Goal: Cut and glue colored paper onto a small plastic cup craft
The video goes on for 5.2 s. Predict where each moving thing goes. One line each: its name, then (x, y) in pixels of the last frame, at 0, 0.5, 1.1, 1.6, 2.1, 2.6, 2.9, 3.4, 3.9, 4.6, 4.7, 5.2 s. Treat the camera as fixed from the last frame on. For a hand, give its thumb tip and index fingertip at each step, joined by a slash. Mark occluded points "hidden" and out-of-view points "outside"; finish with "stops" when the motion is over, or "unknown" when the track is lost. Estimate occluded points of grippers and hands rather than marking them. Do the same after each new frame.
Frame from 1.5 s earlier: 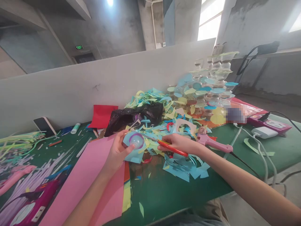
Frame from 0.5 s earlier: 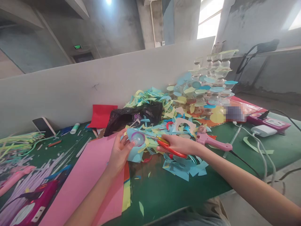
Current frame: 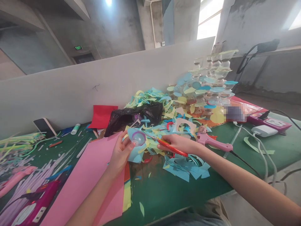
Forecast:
red and yellow scissors: (165, 144) (164, 144) (164, 143) (167, 138) (166, 144) (165, 144) (165, 144) (165, 144) (164, 142) (165, 145) (166, 145) (167, 141)
left hand: (134, 141)/(129, 131) (134, 140)/(130, 131) (130, 139)/(128, 133) (130, 139)/(127, 133) (133, 140)/(129, 133) (133, 140)/(131, 133) (133, 141)/(130, 134) (134, 140)/(130, 134) (129, 138)/(127, 133) (134, 141)/(130, 133) stops
right hand: (157, 149)/(169, 148) (156, 148)/(170, 149) (156, 147)/(170, 149) (159, 142)/(171, 142) (157, 149)/(170, 147) (157, 149)/(169, 149) (156, 148)/(168, 149) (156, 148)/(169, 149) (155, 146)/(168, 148) (157, 149)/(169, 147) (157, 149)/(169, 148) (157, 143)/(172, 146)

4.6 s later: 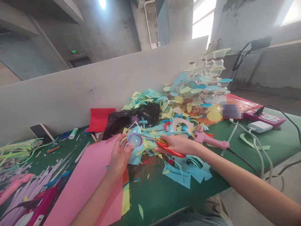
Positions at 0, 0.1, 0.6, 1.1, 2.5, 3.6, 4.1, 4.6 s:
right hand: (155, 151)/(167, 148) (154, 150)/(167, 148) (154, 144)/(169, 146) (155, 147)/(167, 145) (154, 146)/(167, 145) (155, 146)/(167, 143) (154, 153)/(168, 150) (154, 150)/(169, 151)

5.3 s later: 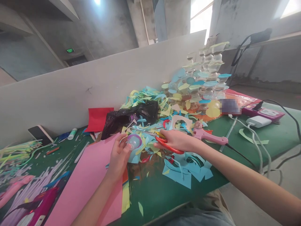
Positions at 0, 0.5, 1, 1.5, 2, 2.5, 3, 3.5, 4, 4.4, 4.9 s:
red and yellow scissors: (162, 139) (161, 142) (162, 140) (161, 141) (161, 138) (160, 141) (160, 132) (159, 137) (156, 137) (158, 138) (160, 132)
small purple-rimmed plastic cup with blue paper: (134, 142) (136, 142) (134, 142) (135, 143) (135, 141) (137, 141) (140, 144) (137, 147) (138, 147) stops
left hand: (130, 142)/(127, 135) (134, 145)/(129, 136) (133, 144)/(128, 136) (133, 144)/(131, 136) (130, 143)/(130, 137) (132, 144)/(130, 136) (131, 142)/(127, 133) (139, 142)/(126, 135) unknown
right hand: (153, 146)/(166, 142) (152, 148)/(168, 145) (153, 146)/(165, 142) (153, 148)/(165, 144) (153, 146)/(166, 142) (152, 148)/(166, 144) (157, 141)/(166, 134) (160, 143)/(166, 136) (161, 143)/(165, 137) (164, 141)/(166, 136) (166, 137)/(169, 130)

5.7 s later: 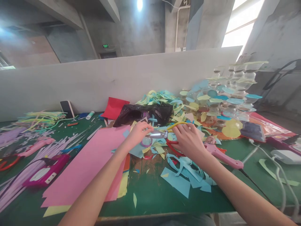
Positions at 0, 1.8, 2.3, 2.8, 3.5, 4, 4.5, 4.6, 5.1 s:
red and yellow scissors: (169, 136) (177, 147) stops
small purple-rimmed plastic cup with blue paper: (146, 142) (151, 131) (153, 132) (156, 136) (158, 140) stops
pink hot glue gun: (220, 154) hidden hidden hidden (179, 133) (174, 134) stops
left hand: (153, 129)/(154, 132) (153, 135)/(151, 129) (154, 137)/(153, 129) (158, 141)/(156, 132) (159, 143)/(156, 140) stops

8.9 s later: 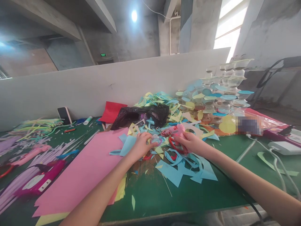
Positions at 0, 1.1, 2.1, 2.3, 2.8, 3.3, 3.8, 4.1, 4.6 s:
pink hot glue gun: (176, 131) (177, 131) (178, 128) (186, 122) (197, 130) (205, 139) (204, 138) (205, 139) (209, 142)
left hand: (158, 143)/(155, 141) (157, 142)/(156, 135) (156, 142)/(153, 137) (152, 140)/(149, 135) (135, 124)/(136, 124) (144, 116)/(143, 119) (143, 116)/(141, 118) (144, 116)/(141, 118) (139, 113)/(136, 117)
right hand: (173, 136)/(180, 144) (174, 136)/(185, 142) (176, 133)/(184, 141) (182, 128)/(188, 138) (202, 136)/(203, 139) (210, 143)/(210, 142) (209, 143)/(210, 143) (210, 144)/(211, 142) (216, 146)/(217, 143)

